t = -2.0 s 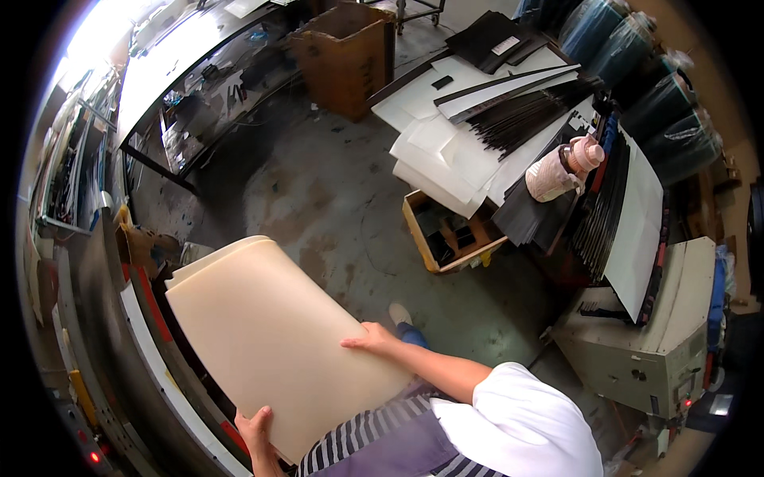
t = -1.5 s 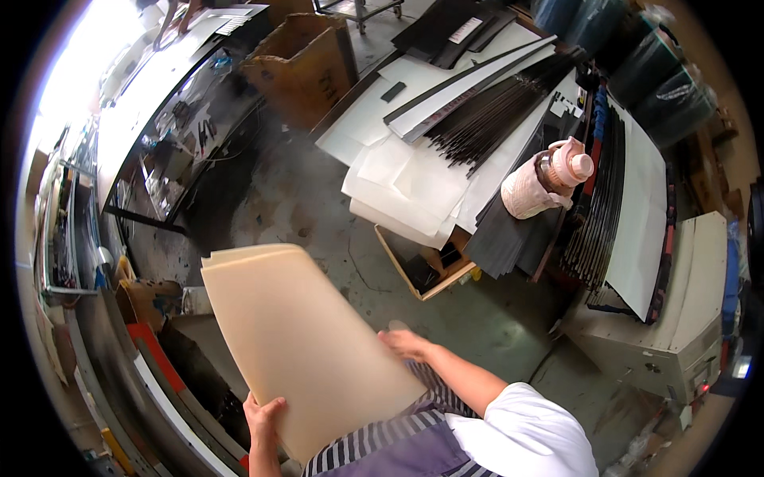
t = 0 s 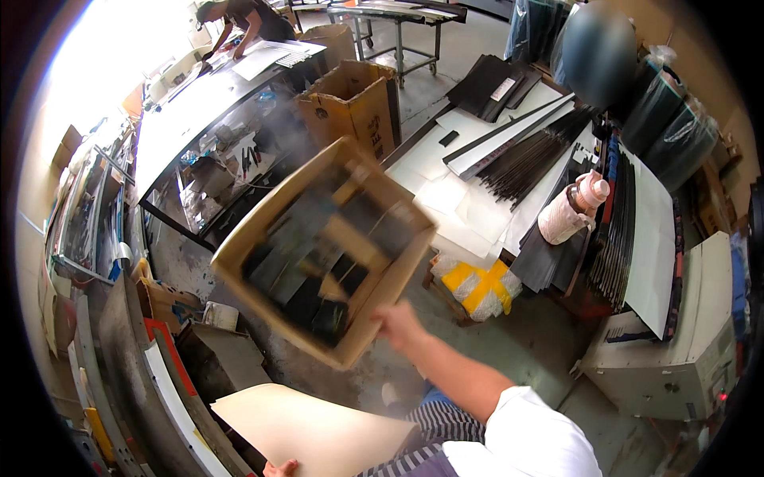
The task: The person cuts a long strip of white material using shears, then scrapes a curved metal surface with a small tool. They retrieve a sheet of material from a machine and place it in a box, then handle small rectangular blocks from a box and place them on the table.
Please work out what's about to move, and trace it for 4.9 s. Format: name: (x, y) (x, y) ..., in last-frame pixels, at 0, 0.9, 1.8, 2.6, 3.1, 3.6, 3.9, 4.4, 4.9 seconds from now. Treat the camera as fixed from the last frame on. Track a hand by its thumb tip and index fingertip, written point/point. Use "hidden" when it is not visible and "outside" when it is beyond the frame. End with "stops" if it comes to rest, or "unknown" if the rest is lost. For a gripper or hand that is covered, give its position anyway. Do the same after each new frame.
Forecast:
folded beige sheet: (316, 435) (326, 405) (460, 310) (457, 284) stops
shallow cardboard box of dark bundles: (325, 253) (472, 163) stops
left hand: (293, 462)/(286, 453) (316, 441)/(305, 429) (430, 287)/(427, 279) (383, 421)/(371, 410) (366, 461)/(362, 457) (315, 415)/(311, 408) (264, 412)/(245, 403) (281, 364)/(285, 364) (252, 364)/(253, 369)
right hand: (375, 309)/(373, 304) (390, 376)/(393, 394) (511, 304)/(506, 308) (483, 338)/(490, 334) (444, 344)/(442, 335) (383, 349)/(380, 339) (339, 367)/(340, 356) (298, 325)/(301, 317) (265, 230)/(268, 226)

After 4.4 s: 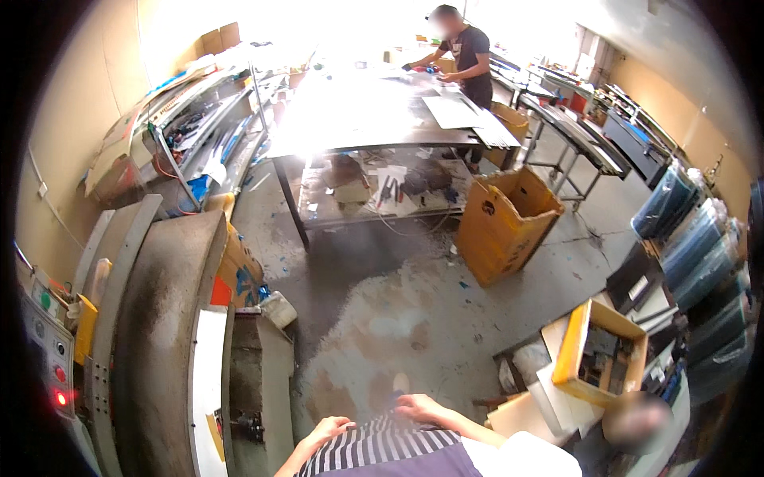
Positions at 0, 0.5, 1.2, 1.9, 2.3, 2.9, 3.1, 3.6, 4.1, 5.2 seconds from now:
small white scrap: hidden hidden hidden (409, 111) (409, 123) (368, 122) (360, 114) (397, 120) (502, 149) hidden
small blue film scrap: hidden hidden (326, 129) (326, 129) (326, 129) (328, 133) (355, 129) hidden hidden hidden
left hand: (351, 427)/(350, 424) (311, 403)/(305, 403) (301, 257)/(298, 256) (322, 203)/(318, 206) (330, 175)/(327, 177) (326, 139)/(326, 138) (352, 135)/(352, 134) (384, 134)/(385, 132) (394, 142)/(396, 135) (378, 132)/(381, 127)
right hand: (396, 409)/(397, 400) (413, 308)/(413, 303) (389, 241)/(392, 242) (397, 142)/(397, 141) (413, 131)/(413, 128) (375, 138)/(375, 138) (368, 130)/(366, 129) (400, 136)/(402, 137) (507, 165)/(510, 166) (434, 198)/(435, 201)

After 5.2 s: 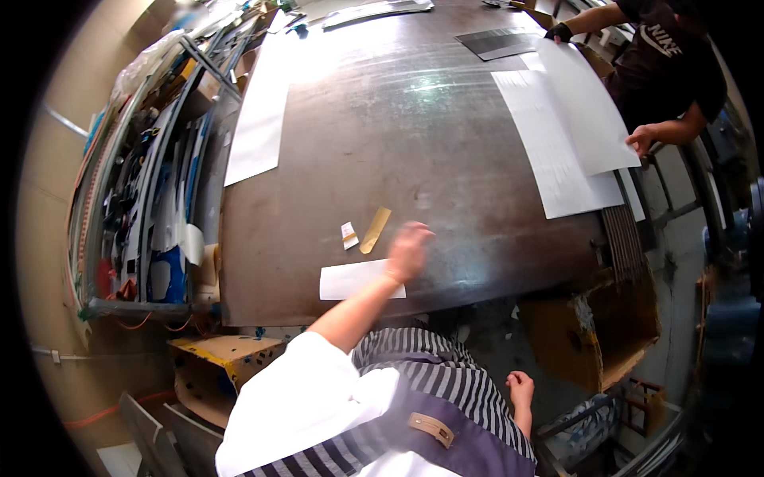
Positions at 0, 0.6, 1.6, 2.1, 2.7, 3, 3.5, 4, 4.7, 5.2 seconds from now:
small white banded bundle: (349, 235) (341, 209) outside outside outside stops
left hand: (417, 250)/(423, 235) (347, 214)/(338, 198) outside outside outside outside outside outside outside outside
right hand: (506, 377)/(506, 374) (467, 380)/(472, 374) unknown

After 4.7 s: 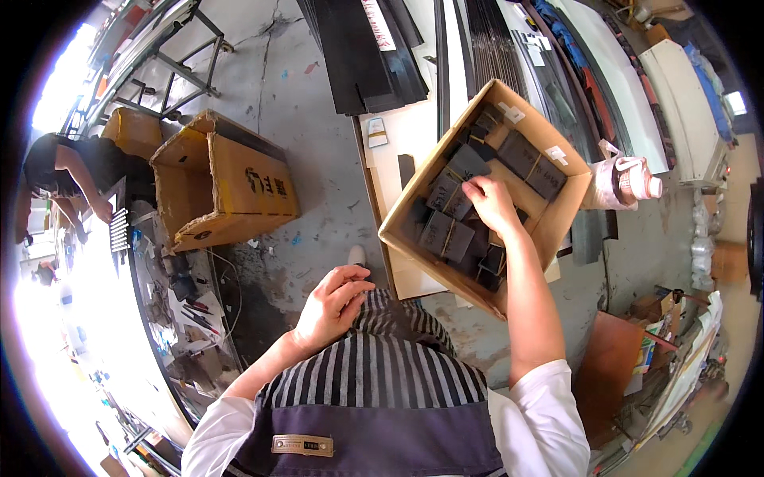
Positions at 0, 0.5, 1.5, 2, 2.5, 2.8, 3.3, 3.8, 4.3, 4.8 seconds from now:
gray banded bundle with handwriting: (468, 163) (468, 163) (472, 167) (452, 235) (390, 276) (309, 312) (216, 380) (182, 377) (162, 364) (151, 336)
small dark labeled bundle: (508, 189) (519, 180) (530, 187) (530, 187) (530, 187) hidden hidden hidden hidden hidden
left hand: (360, 296)/(369, 287) (367, 301)/(377, 291) (372, 305)/(381, 296) (401, 252)/(417, 222) (339, 301)/(355, 275) (264, 352)/(271, 324) (193, 412)/(194, 401) (177, 421)/(167, 405) (150, 401)/(147, 391) (160, 396)/(157, 393)
right hand: (465, 189)/(467, 187) (528, 177)/(534, 165) (481, 169)/(491, 168) (489, 248)/(488, 242) (421, 291)/(405, 276) (318, 335)/(311, 318) (203, 409)/(201, 399) (162, 399)/(164, 395) (139, 375)/(142, 376) (152, 338)/(143, 319)

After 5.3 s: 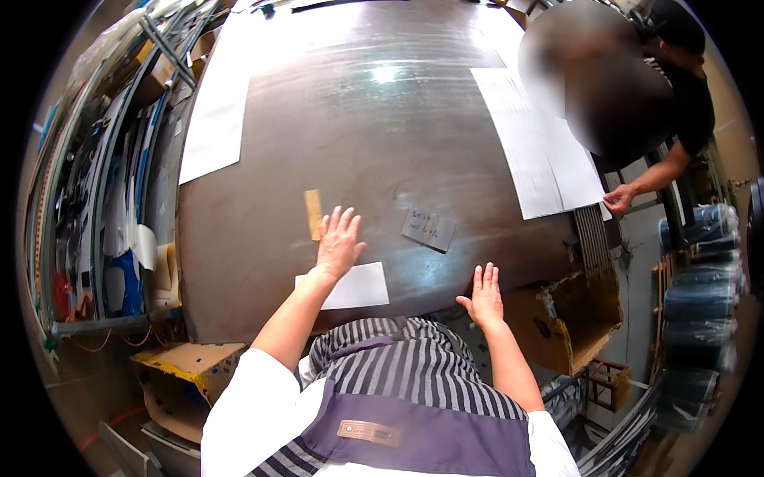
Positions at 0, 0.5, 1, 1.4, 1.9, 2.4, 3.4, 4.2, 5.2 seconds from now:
gray banded bundle with handwriting: (429, 229) (450, 239) (447, 264) (379, 223) (353, 188) stops
stack of glossy dark blue rectangles: hidden hidden (468, 262) (471, 257) (468, 261) (481, 247) stops
thin dark rectangular piece: hidden hidden hidden hidden hidden hidden (490, 239) (420, 191) (420, 191)
left hand: (363, 245)/(356, 216) (456, 264)/(450, 220) (461, 295)/(453, 253) (392, 245)/(371, 205) (408, 248)/(411, 215) (465, 279)/(457, 282) (432, 248)/(437, 241) (469, 268)/(458, 279) (454, 266)/(455, 255)
right hand: (458, 299)/(480, 267) (468, 286)/(479, 258) (464, 277)/(468, 250) (493, 262)/(489, 259) (484, 255)/(486, 252) (484, 250)/(489, 251) (459, 253)/(449, 254) (481, 253)/(484, 255) (472, 256)/(450, 272)

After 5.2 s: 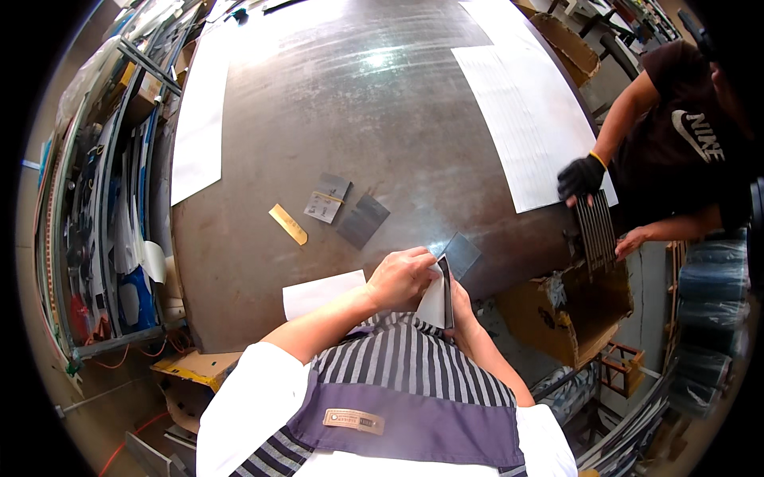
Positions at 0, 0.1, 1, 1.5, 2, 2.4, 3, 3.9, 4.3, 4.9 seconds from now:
stack of glossy dark blue rectangles: (460, 254) (460, 254) (460, 254) (460, 254) (460, 254) (443, 256) (444, 250) stops
thin dark rectangular piece: (433, 298) (425, 284) (377, 232) hidden hidden hidden hidden hidden hidden hidden
thin dark rectangular piece: hidden hidden (417, 291) (373, 237) (373, 237) (373, 237) (373, 237) hidden hidden hidden
thin dark rectangular piece: hidden hidden hidden (432, 309) (388, 264) (384, 259) (375, 246) stops
thin dark rectangular piece: hidden hidden hidden hidden hidden hidden (444, 283) (433, 304) (361, 234) (355, 235)
thin dark rectangular piece: hidden hidden hidden hidden hidden hidden hidden hidden (438, 299) (415, 287)
left hand: (431, 275)/(432, 264) (414, 264)/(417, 253) (403, 266)/(405, 257) (431, 276)/(426, 285) (376, 244)/(382, 232) (383, 258)/(389, 233) (442, 287)/(433, 293) (433, 279)/(432, 271) (370, 233)/(372, 212) (403, 269)/(406, 254)
right hand: (452, 263)/(429, 280) (445, 262)/(422, 279) (435, 269)/(415, 283) (431, 274)/(424, 296) (439, 261)/(446, 252) (451, 256)/(462, 238) (451, 265)/(464, 261) (451, 272)/(428, 289) (440, 270)/(418, 281) (436, 269)/(415, 282)

